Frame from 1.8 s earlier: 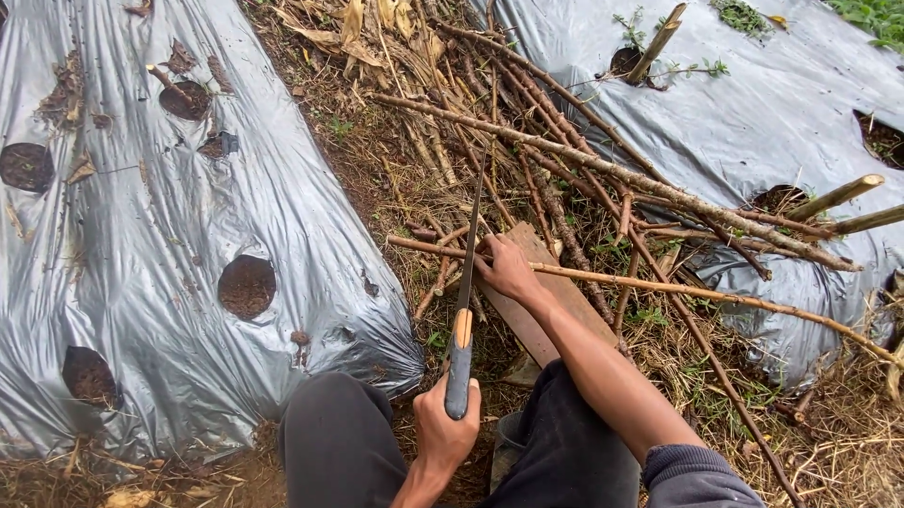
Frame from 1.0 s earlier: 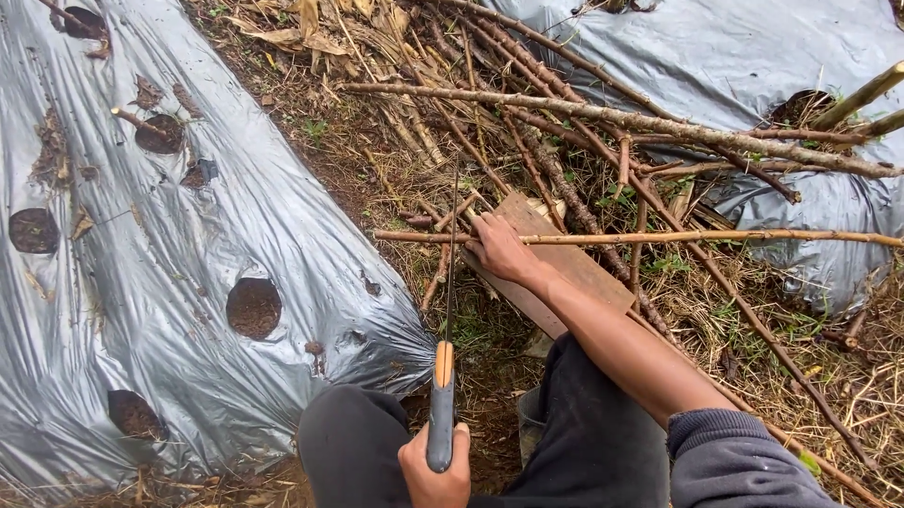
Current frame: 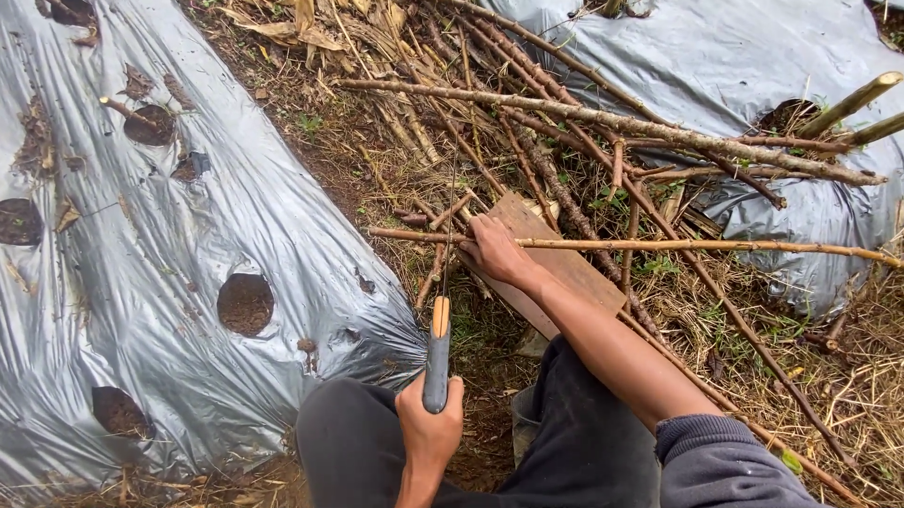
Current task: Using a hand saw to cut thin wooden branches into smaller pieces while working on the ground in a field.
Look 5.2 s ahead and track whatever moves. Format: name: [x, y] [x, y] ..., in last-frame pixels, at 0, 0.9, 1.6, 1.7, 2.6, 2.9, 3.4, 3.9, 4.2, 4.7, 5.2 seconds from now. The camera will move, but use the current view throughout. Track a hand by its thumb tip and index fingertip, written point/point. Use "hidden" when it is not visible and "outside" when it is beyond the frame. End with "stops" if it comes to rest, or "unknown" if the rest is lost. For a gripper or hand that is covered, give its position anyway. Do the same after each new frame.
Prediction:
hand saw with orange and grey handle: [445, 282] [435, 355] [441, 314] [438, 349] [445, 293] [444, 331] [449, 265] [440, 296] [446, 291] [444, 274] [433, 359]
left hand: [454, 379]/[446, 407] [441, 467]/[439, 466] [451, 415]/[440, 444] [448, 460]/[446, 467] [454, 385]/[444, 412] [457, 434]/[449, 456] [458, 356]/[450, 380] [448, 390]/[444, 410] [453, 388]/[445, 413] [451, 363]/[445, 386] [442, 468]/[441, 481]

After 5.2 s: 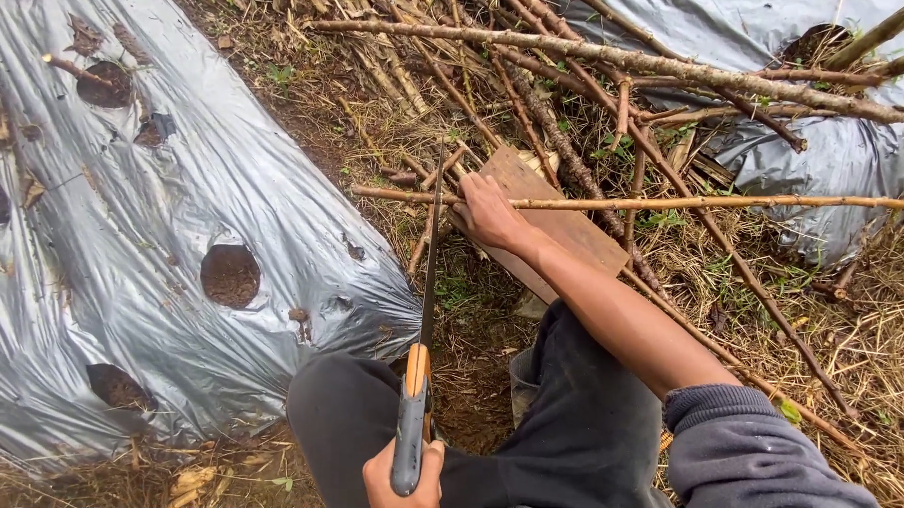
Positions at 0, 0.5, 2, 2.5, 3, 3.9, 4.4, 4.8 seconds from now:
hand saw with orange and grey handle: [424, 339] [435, 259] [426, 301] [436, 238] [326, 211] [320, 215] [306, 215] [311, 218]
long thin yellow-brown branch: [631, 203] [656, 200] [646, 203] [692, 204] [671, 200] [640, 200] [634, 194] [610, 200]
left hand: [435, 449]/[435, 461] [442, 359]/[440, 374] [437, 414]/[434, 428] [440, 327]/[437, 345] [344, 312]/[347, 346] [347, 299]/[349, 326] [339, 301]/[340, 327] [325, 303]/[324, 308]
right hand: [449, 202]/[463, 199] [454, 201]/[470, 196] [449, 204]/[463, 201] [459, 198]/[468, 196] [448, 201]/[454, 195] [481, 205]/[484, 194] [478, 202]/[479, 193] [467, 173]/[477, 169]

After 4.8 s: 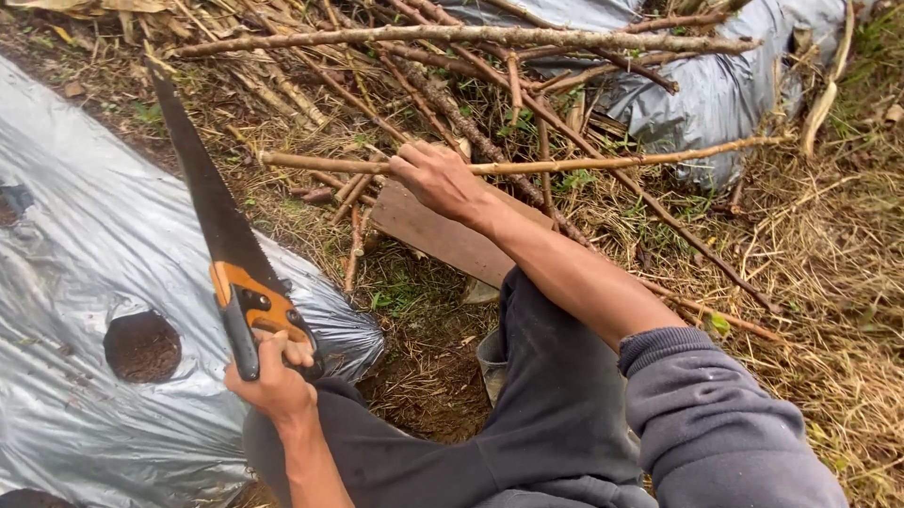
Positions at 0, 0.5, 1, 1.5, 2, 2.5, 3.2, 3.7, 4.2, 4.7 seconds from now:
hand saw with orange and grey handle: [234, 254] [230, 244] [233, 241] [229, 250] [234, 250] [263, 235] [358, 251] [378, 263] [381, 274] [373, 281]
long thin yellow-brown branch: [530, 167] [532, 165] [523, 174] [528, 165] [562, 179] [560, 171] [554, 173] stops
left hand: [275, 340]/[276, 345] [270, 340]/[269, 340] [269, 337]/[267, 336] [264, 342]/[264, 342] [284, 326]/[280, 338] [312, 324]/[319, 344] [395, 347]/[396, 358] [410, 356]/[411, 365] [416, 371]/[415, 379] [406, 378]/[408, 390]
right hand: [389, 171]/[398, 165] [377, 212]/[405, 210] [371, 197]/[395, 190] [387, 163]/[413, 151] [367, 200]/[368, 187] [369, 203]/[374, 196] [370, 205]/[381, 199] [381, 208]/[382, 200] [373, 207]/[379, 197] [369, 209]/[393, 198]

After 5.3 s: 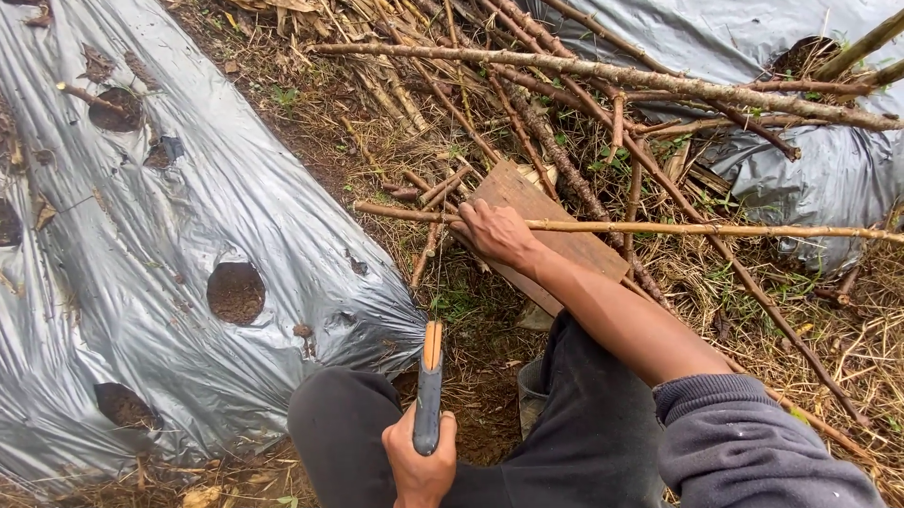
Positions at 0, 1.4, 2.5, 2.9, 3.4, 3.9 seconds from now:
hand saw with orange and grey handle: [435, 310] [430, 323] [432, 265] [434, 262] [427, 340] [437, 270]
left hand: [445, 417]/[440, 432] [440, 433]/[438, 437] [441, 359]/[435, 381] [441, 355]/[433, 379] [435, 454]/[436, 457] [443, 365]/[435, 388]

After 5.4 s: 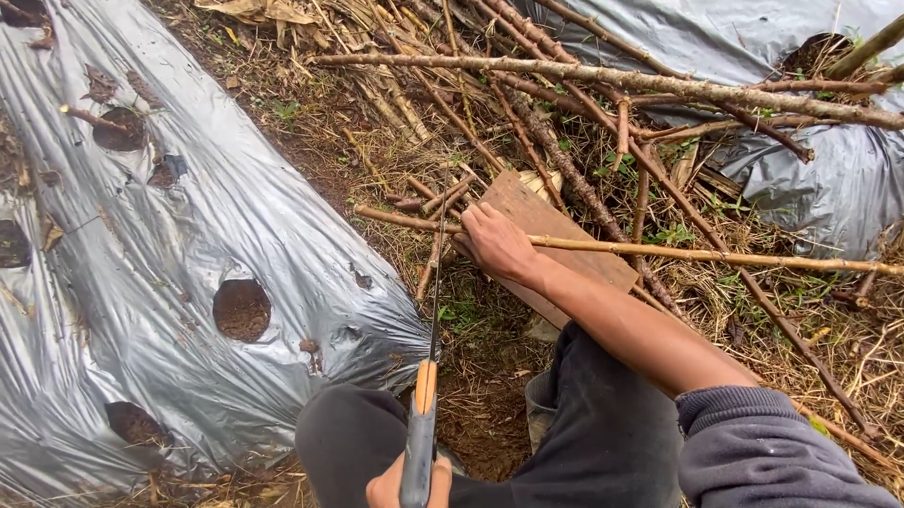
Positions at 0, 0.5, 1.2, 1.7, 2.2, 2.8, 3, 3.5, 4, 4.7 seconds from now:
hand saw with orange and grey handle: [431, 353] [426, 357] [428, 295] [429, 307] [431, 269] [431, 287] [422, 344] [426, 301] [428, 263] [433, 259]
left hand: [439, 466]/[441, 459] [430, 474]/[426, 477] [437, 391]/[429, 412] [438, 416]/[431, 439] [436, 358]/[437, 363] [438, 385]/[430, 411] [429, 460]/[426, 469] [430, 404]/[423, 425] [436, 352]/[431, 374] [436, 349]/[432, 369]

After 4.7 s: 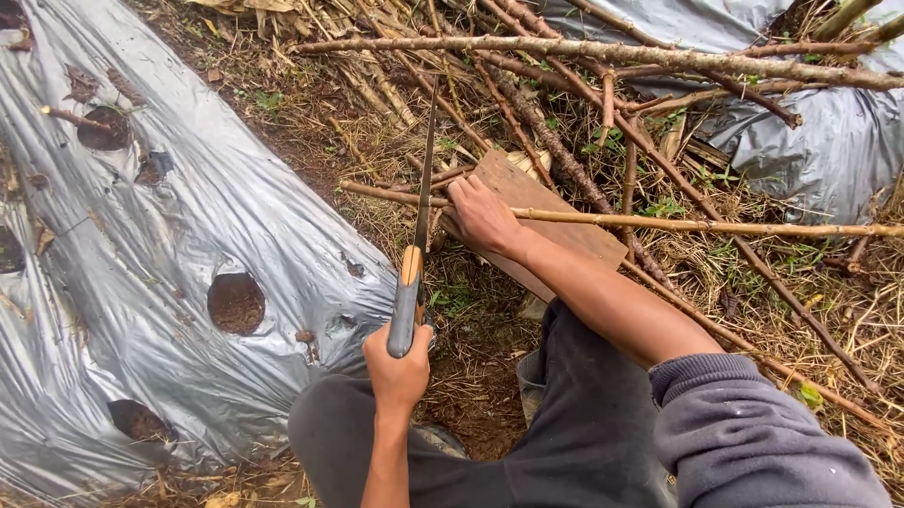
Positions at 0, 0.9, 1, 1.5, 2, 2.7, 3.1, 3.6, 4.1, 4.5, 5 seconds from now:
hand saw with orange and grey handle: [418, 240] [415, 268] [396, 261] [316, 234] [316, 240] [359, 226] [420, 251] [433, 263] [436, 267] [435, 266] [430, 318]
long thin yellow-brown branch: [624, 220] [675, 225] [662, 227] [673, 216] [603, 204] [625, 202] stops
left hand: [423, 329]/[420, 349] [420, 349]/[423, 375] [405, 349]/[409, 377] [334, 300]/[338, 326] [328, 294]/[332, 315] [382, 314]/[383, 335] [440, 346]/[438, 355] [450, 357]/[447, 369] [453, 358]/[449, 376] [450, 361]/[443, 383] [444, 430]/[444, 441]
right hand: [439, 205]/[453, 199] [444, 215]/[456, 207] [441, 212]/[454, 204] [526, 228]/[534, 200] [457, 220]/[458, 204] [456, 209]/[466, 200] [447, 208]/[463, 203] [443, 203]/[459, 193] [448, 201]/[460, 197] [445, 205]/[462, 196] [447, 208]/[464, 204]

